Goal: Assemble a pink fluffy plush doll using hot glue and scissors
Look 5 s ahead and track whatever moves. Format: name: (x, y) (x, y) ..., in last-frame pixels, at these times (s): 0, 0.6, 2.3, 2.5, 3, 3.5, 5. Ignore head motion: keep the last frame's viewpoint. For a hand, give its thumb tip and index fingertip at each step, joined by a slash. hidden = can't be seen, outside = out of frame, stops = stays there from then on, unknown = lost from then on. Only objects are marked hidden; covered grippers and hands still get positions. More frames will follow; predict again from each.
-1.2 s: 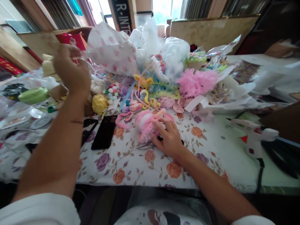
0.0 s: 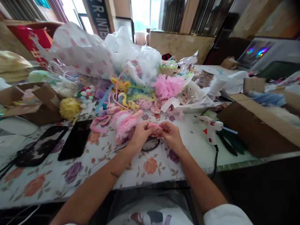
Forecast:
white hot glue gun: (211, 128) (211, 128) (175, 136) (173, 140) stops
pink plush ear piece: (154, 128) (154, 127) (147, 124) stops
left hand: (161, 127)/(158, 128) (155, 126)/(154, 124) (146, 122)/(144, 123) stops
right hand: (156, 131)/(158, 128) (156, 130)/(156, 125) (166, 143)/(162, 143) (165, 147)/(163, 148) (164, 146)/(165, 154) stops

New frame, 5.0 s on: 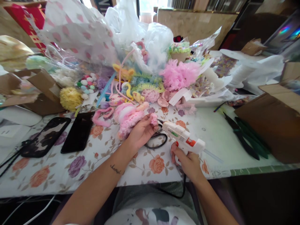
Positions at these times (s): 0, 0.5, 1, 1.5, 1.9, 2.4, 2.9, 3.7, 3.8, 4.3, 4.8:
white hot glue gun: (183, 137) (182, 138) (184, 137) (182, 138) (182, 138) (183, 138) (182, 138) (182, 138) (182, 138) (184, 138) (189, 141)
right hand: (173, 145)/(174, 155) (172, 146)/(173, 159) (172, 145)/(173, 155) (171, 146)/(174, 158) (172, 146)/(173, 157) (172, 146)/(173, 156) (172, 146)/(173, 156) (172, 146)/(173, 156) (171, 146)/(173, 156) (172, 146)/(173, 155) (176, 149)/(172, 148)

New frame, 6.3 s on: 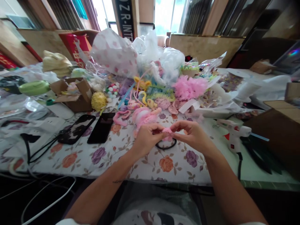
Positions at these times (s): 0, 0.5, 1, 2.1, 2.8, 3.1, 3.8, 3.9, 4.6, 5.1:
pink fluffy plush doll: (144, 117) (144, 117) (145, 125) (145, 126) (143, 126) (144, 125) (144, 125) (144, 125) (145, 123) (148, 122)
pink plush ear piece: (167, 133) (168, 137) (168, 107) (153, 105) (147, 111) (147, 111) (146, 114) (147, 115) stops
left hand: (171, 133)/(168, 134) (165, 133)/(165, 132) (148, 115)/(148, 110) (147, 118)/(149, 112) (146, 117)/(151, 111) (147, 115)/(150, 112) (146, 114)/(150, 110) (146, 114)/(150, 110) (147, 120)/(145, 117) (147, 120)/(144, 123)
right hand: (169, 134)/(170, 133) (169, 138)/(171, 137) (169, 107)/(169, 106) (153, 106)/(155, 105) (147, 113)/(150, 111) (147, 112)/(149, 110) (147, 114)/(148, 113) (148, 115)/(148, 114) (152, 116)/(148, 118) (163, 124)/(158, 110)

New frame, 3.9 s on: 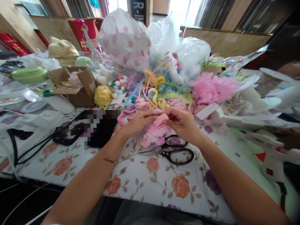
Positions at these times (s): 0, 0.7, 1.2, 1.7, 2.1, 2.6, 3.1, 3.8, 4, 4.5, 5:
pink fluffy plush doll: (155, 133) (158, 131) (160, 129) (157, 127) (162, 126) (164, 129) stops
pink plush ear piece: (161, 120) (161, 122) (160, 122) (154, 117) (152, 112) (156, 115) stops
left hand: (159, 118)/(164, 113) (160, 127)/(158, 122) (160, 126)/(156, 130) (157, 122)/(155, 122) (159, 118)/(156, 116) (163, 122)/(160, 117) stops
right hand: (163, 120)/(162, 119) (167, 122)/(162, 124) (179, 133)/(173, 114) (165, 131)/(161, 119) (168, 127)/(173, 126) (168, 128)/(169, 119) (167, 128)/(168, 117) (167, 128)/(168, 120) stops

